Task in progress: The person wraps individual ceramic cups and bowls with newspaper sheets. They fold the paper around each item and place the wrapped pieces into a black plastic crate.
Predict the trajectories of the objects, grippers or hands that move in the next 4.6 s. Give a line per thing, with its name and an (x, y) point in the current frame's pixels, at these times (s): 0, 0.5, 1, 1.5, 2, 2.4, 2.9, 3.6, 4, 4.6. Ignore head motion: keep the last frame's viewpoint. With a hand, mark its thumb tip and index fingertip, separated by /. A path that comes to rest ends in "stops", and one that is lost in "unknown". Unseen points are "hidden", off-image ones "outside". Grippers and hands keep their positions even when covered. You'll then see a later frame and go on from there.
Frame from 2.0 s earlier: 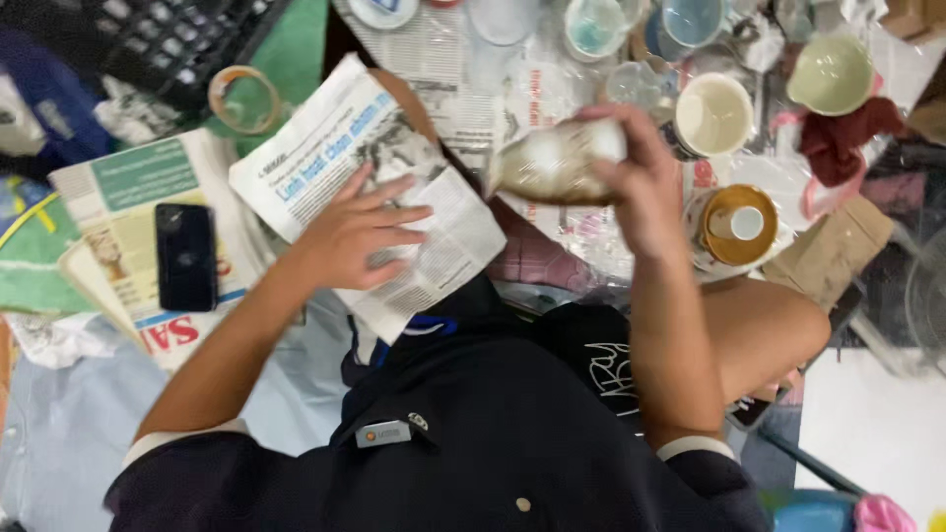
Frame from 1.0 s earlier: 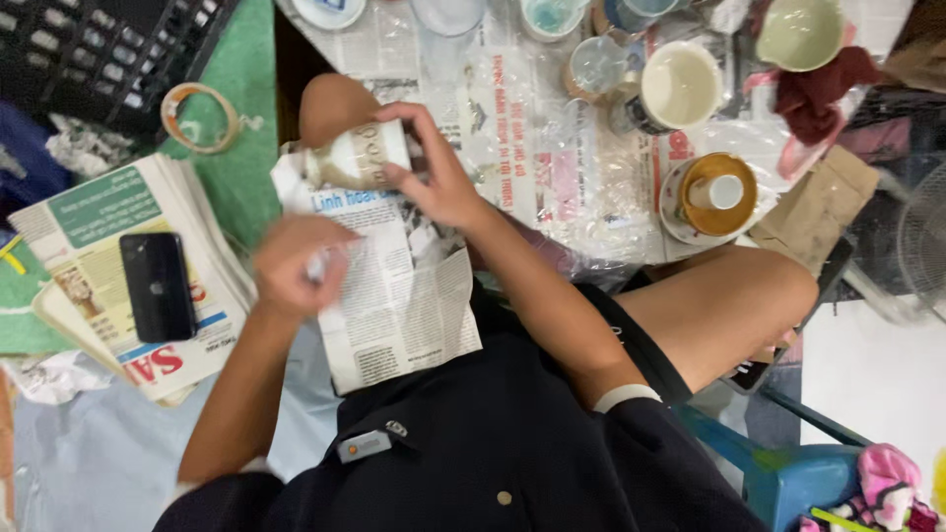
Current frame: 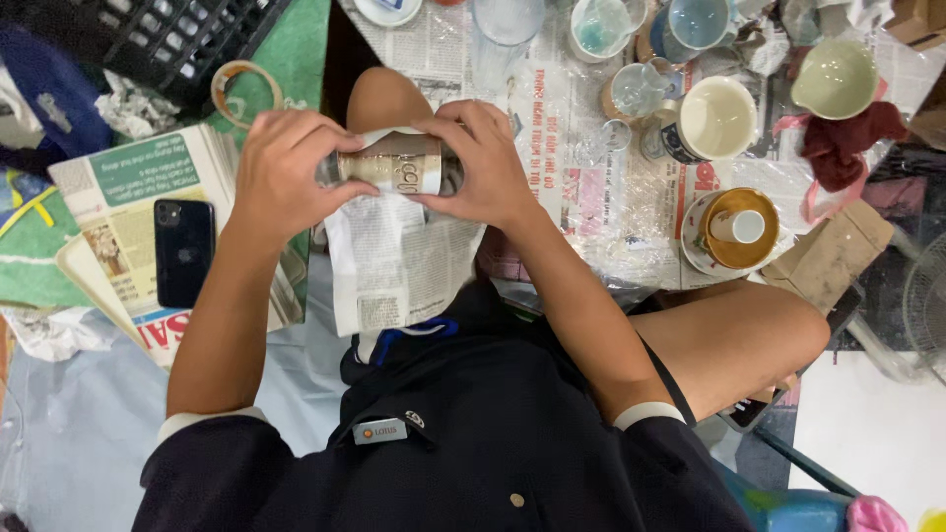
newspaper sheet with blue headline: (399, 244) (398, 236) (409, 241) (388, 219) (396, 222) (402, 235) (410, 257) (452, 259) (651, 257) (775, 78)
left hand: (377, 194)/(356, 147) (363, 173)/(354, 119) (399, 229)/(373, 178) (371, 209)/(368, 147) (372, 228)/(379, 205) (383, 263)/(377, 219) (388, 285)/(387, 248) (438, 301)/(422, 233) (659, 285)/(656, 215) (798, 76)/(791, 44)
right hand: (415, 202)/(421, 127) (413, 200)/(392, 142) (420, 215)/(405, 171) (402, 210)/(385, 151) (430, 237)/(392, 183) (447, 251)/(406, 224) (450, 270)/(433, 236) (520, 287)/(509, 243) (696, 308)/(695, 232) (927, 260)/(905, 199)

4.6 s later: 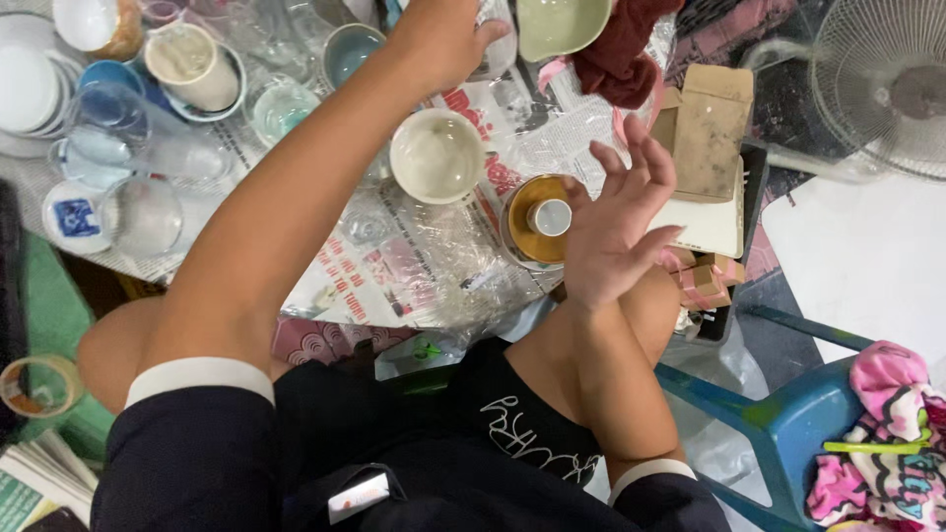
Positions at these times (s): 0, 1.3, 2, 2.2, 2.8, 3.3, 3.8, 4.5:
newspaper sheet with light blue panel: hidden hidden outside outside outside (381, 359) (370, 328) (378, 336)
left hand: (509, 29)/outside (367, 208)/(368, 132) outside outside outside (326, 387)/(301, 363) (350, 328)/(359, 316) (384, 392)/(362, 301)
right hand: (679, 229)/(645, 148) (465, 284)/(447, 216) outside outside (196, 496)/(165, 458) (395, 351)/(395, 332) (389, 333)/(397, 329) (386, 344)/(382, 327)

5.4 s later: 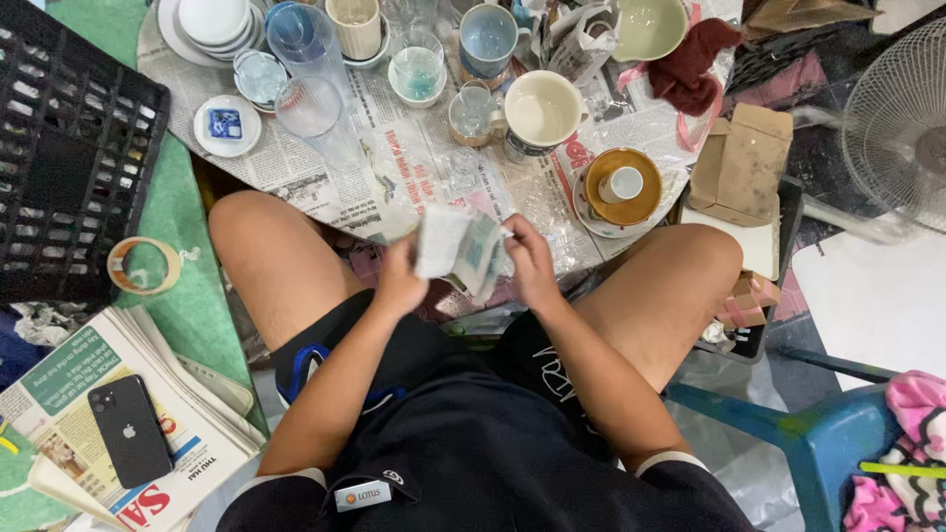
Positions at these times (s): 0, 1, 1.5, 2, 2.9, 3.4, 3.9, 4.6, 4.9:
newspaper sheet with light blue panel: (461, 251) (450, 268) (454, 250) (340, 305) (279, 298) (296, 320) (325, 340) (318, 331) (316, 333)
tall clear ribbed glass: (319, 120) (319, 120) (319, 120) (319, 120) (327, 119) (346, 137) (260, 280) (271, 263) (268, 266)
left hand: (437, 243)/(443, 228) (428, 235)/(411, 213) (438, 256)/(445, 245) (248, 274)/(238, 262) (281, 292)/(244, 254) (354, 350)/(328, 303) (370, 365)/(360, 310) (264, 301)/(227, 276) (252, 305)/(228, 258)
right hand: (508, 242)/(501, 243) (480, 245)/(478, 257) (480, 261)/(472, 258) (465, 248)/(458, 233) (313, 139)/(313, 62) (353, 162)/(355, 77) (298, 267)/(280, 209) (309, 265)/(287, 205) (315, 274)/(282, 213)

